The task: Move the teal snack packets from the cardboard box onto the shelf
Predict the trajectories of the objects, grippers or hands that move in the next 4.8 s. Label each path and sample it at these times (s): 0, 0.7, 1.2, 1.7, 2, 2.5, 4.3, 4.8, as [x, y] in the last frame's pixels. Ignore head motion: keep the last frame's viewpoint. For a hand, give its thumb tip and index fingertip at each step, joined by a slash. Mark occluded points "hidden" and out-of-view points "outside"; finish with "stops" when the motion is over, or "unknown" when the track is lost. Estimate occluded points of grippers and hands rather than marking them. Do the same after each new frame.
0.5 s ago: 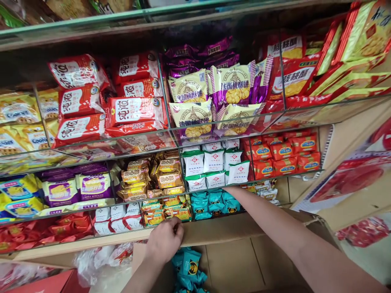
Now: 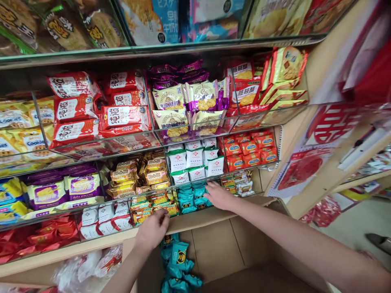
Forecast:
teal snack packet: [180, 256] [186, 265] [220, 270] [231, 274] [229, 263] [232, 261] hidden hidden
left hand: [166, 218]/[168, 217] [184, 273]/[189, 253] [216, 255]/[210, 249] [225, 253]/[225, 258] [221, 249]/[220, 254] [221, 244]/[220, 255] unknown
right hand: [205, 194]/[204, 190] [254, 286]/[249, 291] [230, 268]/[225, 264] [235, 249]/[238, 269] [237, 245]/[234, 257] [242, 237]/[240, 254] [267, 252]/[263, 256] [266, 253]/[261, 256]

